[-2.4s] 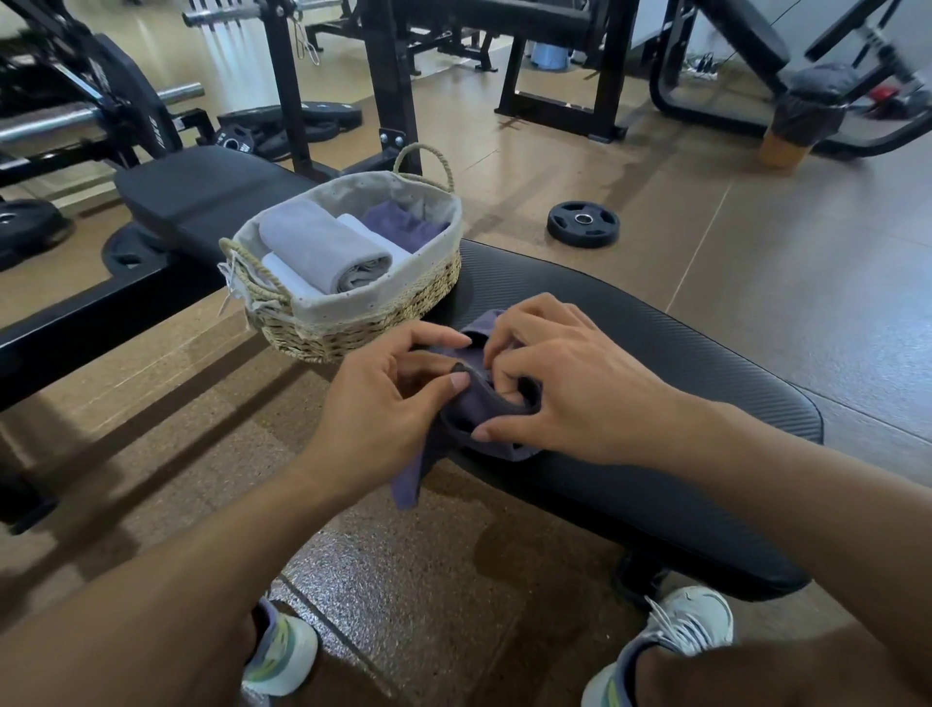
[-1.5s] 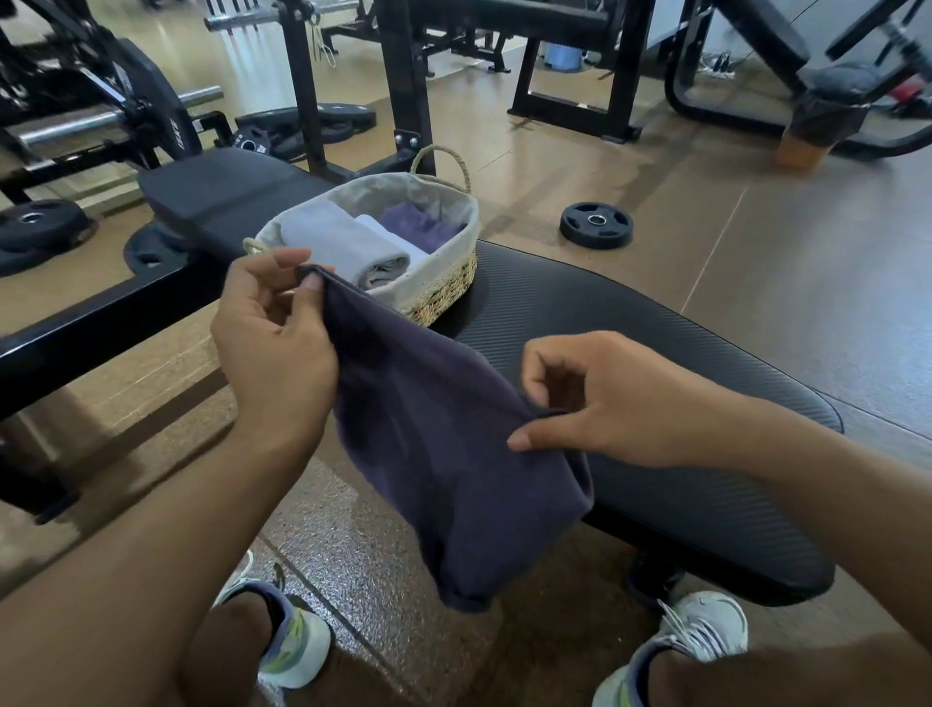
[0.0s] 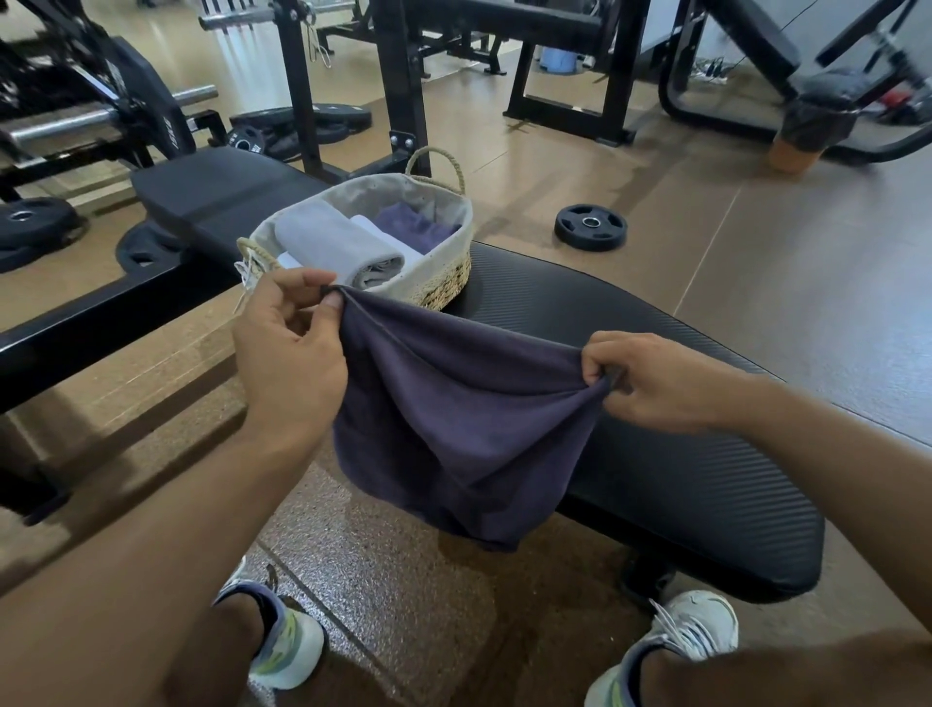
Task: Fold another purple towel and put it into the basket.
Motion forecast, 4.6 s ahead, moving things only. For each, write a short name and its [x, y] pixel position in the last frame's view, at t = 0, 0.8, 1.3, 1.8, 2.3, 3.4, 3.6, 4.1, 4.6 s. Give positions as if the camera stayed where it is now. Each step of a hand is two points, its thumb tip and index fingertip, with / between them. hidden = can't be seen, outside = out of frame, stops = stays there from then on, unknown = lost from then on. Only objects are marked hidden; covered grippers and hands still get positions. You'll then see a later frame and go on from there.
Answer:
purple towel: [463, 415] [474, 425] [511, 420] [546, 467] [512, 451] [467, 486] [472, 495] [494, 509] [446, 437]
left hand: [332, 293]/[330, 277] [310, 293]/[307, 278] [366, 322]/[365, 301] [377, 356]/[373, 362] [404, 344]/[397, 345] [459, 382]/[453, 378] [487, 406]/[475, 399] [497, 435]/[483, 408] [419, 357]/[415, 347]
right hand: [606, 395]/[601, 393] [606, 423]/[654, 386] [648, 339]/[646, 343] [668, 362]/[694, 356] [608, 406]/[578, 408] [501, 443]/[510, 438] [495, 431]/[498, 425] [493, 432]/[506, 416] [537, 446]/[553, 432]

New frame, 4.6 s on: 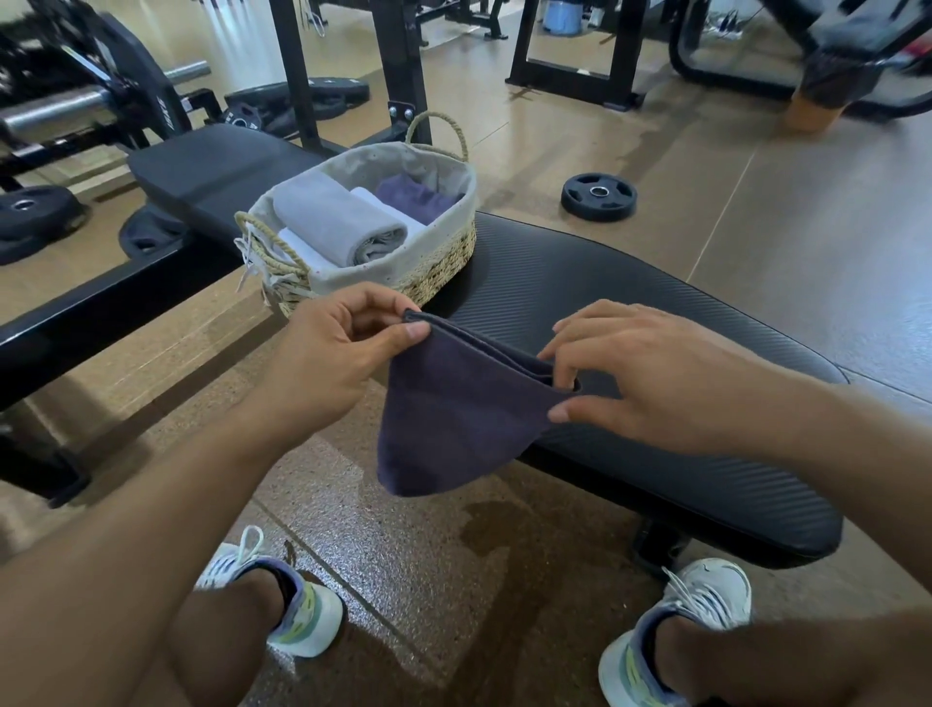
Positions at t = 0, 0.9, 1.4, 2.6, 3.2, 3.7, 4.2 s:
purple towel: [454, 408] [413, 510] [439, 480] [539, 403] stops
left hand: [424, 328]/[420, 318] [440, 436]/[435, 418] [432, 419]/[451, 366] [419, 365]/[411, 362] [422, 356]/[413, 352] [422, 359]/[411, 351] [415, 345]/[411, 355]
right hand: [548, 415]/[565, 401] [491, 573]/[438, 509] [454, 494]/[451, 446] [624, 361]/[625, 343] [630, 360]/[650, 354] [649, 342]/[663, 332] [652, 358]/[656, 363]

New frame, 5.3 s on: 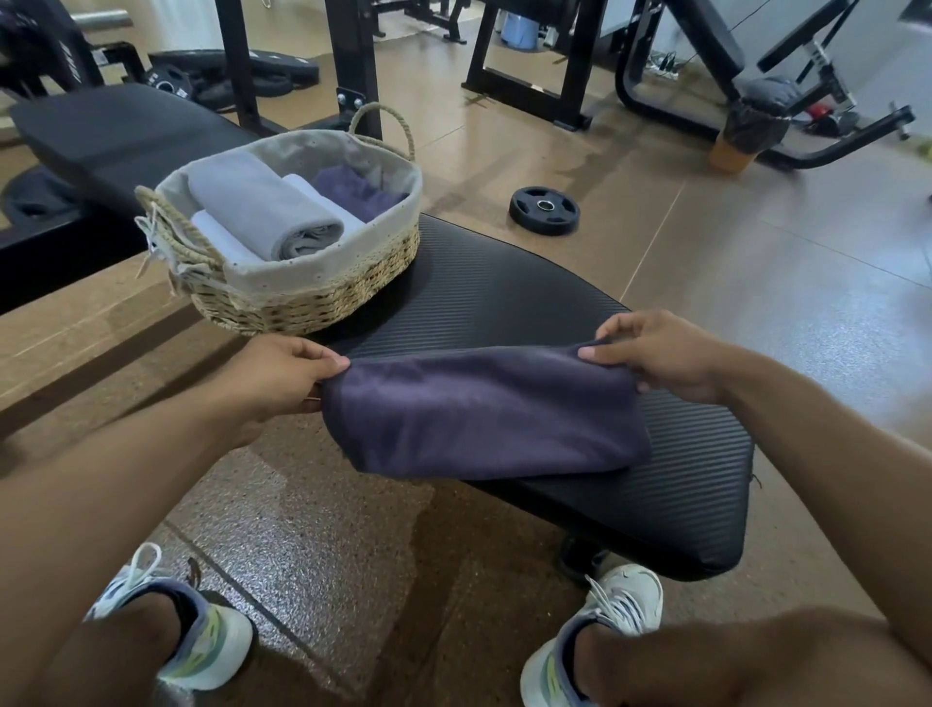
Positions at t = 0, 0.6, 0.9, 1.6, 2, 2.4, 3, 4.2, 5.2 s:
right hand: [578, 355]/[595, 349] [567, 367]/[593, 391] [568, 361]/[589, 378] [612, 342]/[595, 346] [584, 351]/[582, 353] [591, 346]/[595, 353] [609, 316]/[610, 316] [567, 347]/[581, 334] [581, 344]/[595, 344]

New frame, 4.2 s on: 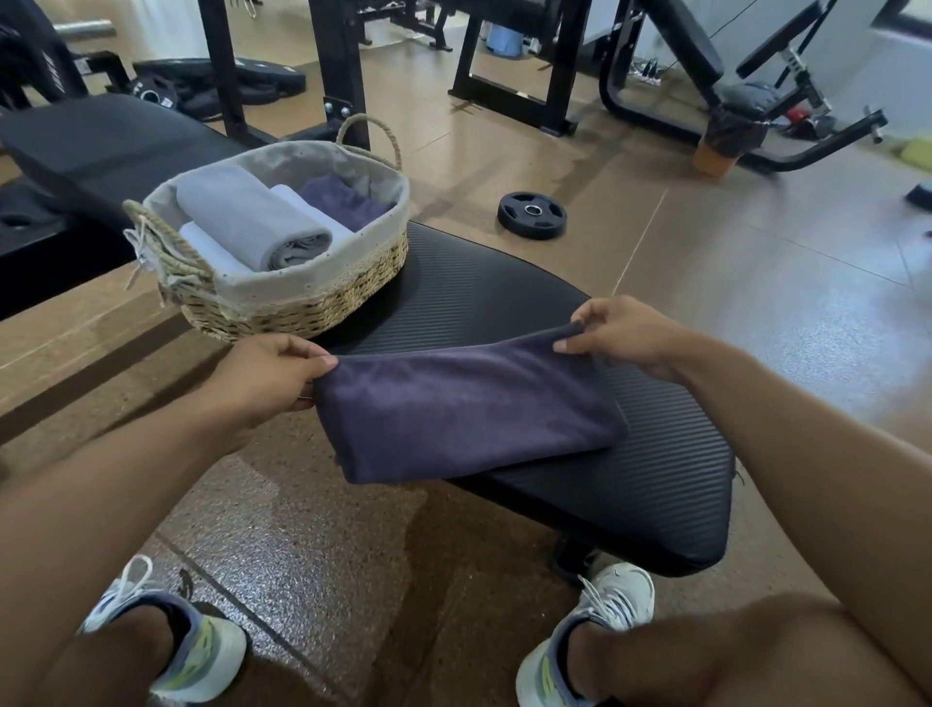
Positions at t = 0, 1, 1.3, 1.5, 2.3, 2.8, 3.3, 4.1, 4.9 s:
purple towel: [466, 408] [478, 409] [474, 399] [463, 346] [519, 383] [513, 384] [503, 385] [521, 377] [449, 396]
left hand: [336, 359]/[331, 361] [351, 365]/[340, 365] [350, 342]/[336, 344] [300, 304]/[315, 306] [398, 325]/[379, 320] [404, 316]/[387, 293] [476, 374]/[452, 322] [423, 348]/[415, 305] [361, 339]/[375, 326]
right hand: [555, 350]/[568, 337] [569, 347]/[582, 347] [581, 321]/[579, 316] [641, 291]/[612, 292] [619, 313]/[626, 328] [619, 330]/[628, 320] [541, 356]/[545, 319] [585, 314]/[600, 315] [405, 342]/[408, 324]

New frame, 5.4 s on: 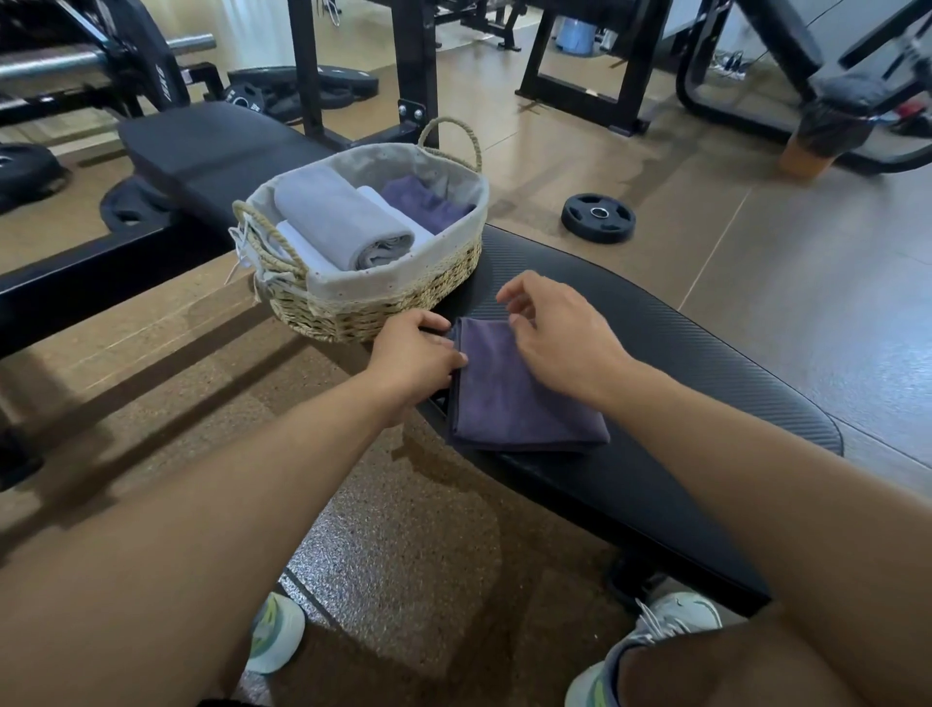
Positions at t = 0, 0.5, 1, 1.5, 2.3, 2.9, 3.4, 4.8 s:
purple towel: [517, 388] [513, 381] [532, 392] [534, 382] [550, 392] [550, 399] [551, 396] [471, 299]
left hand: [468, 361]/[452, 332] [455, 350]/[455, 312] [475, 350]/[478, 339] [498, 376]/[498, 347] [532, 379]/[485, 364] [534, 409]/[507, 373] [536, 410]/[506, 381] [415, 250]/[395, 216]
right hand: [518, 316]/[500, 299] [453, 425]/[472, 331] [548, 390]/[586, 395] [553, 369]/[556, 323] [592, 365]/[591, 368] [586, 408]/[590, 357] [581, 407]/[602, 392] [492, 282]/[479, 243]

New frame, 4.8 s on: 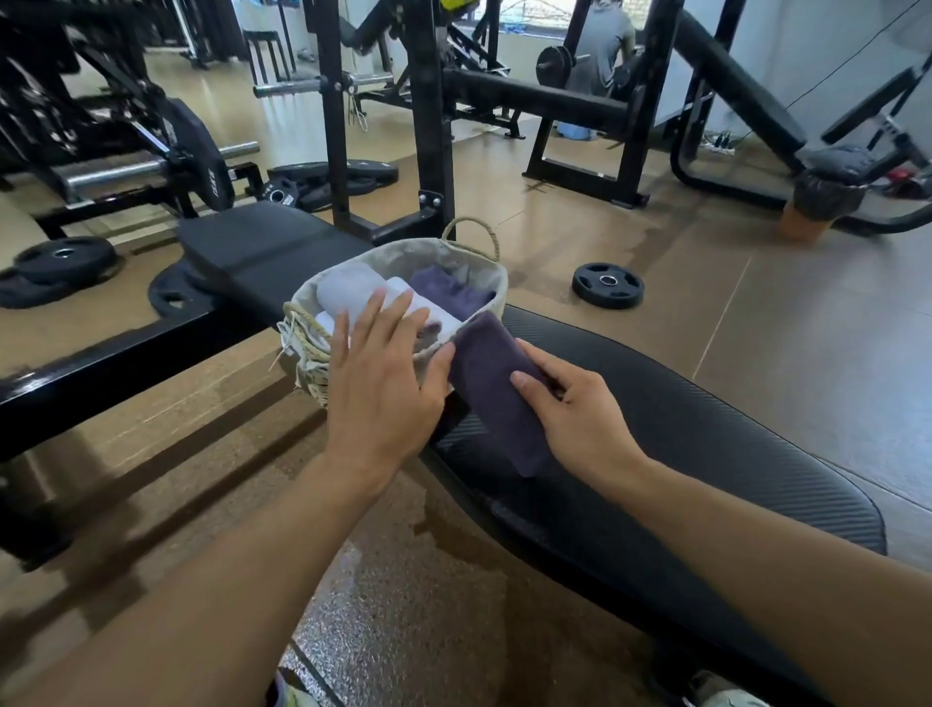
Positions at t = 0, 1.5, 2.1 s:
purple towel: [498, 386] [438, 285] [437, 296]
left hand: [446, 345]/[428, 313] [430, 361]/[398, 313] [434, 368]/[401, 313]
right hand: [517, 371]/[504, 335] [451, 254]/[422, 227] [441, 299]/[395, 267]

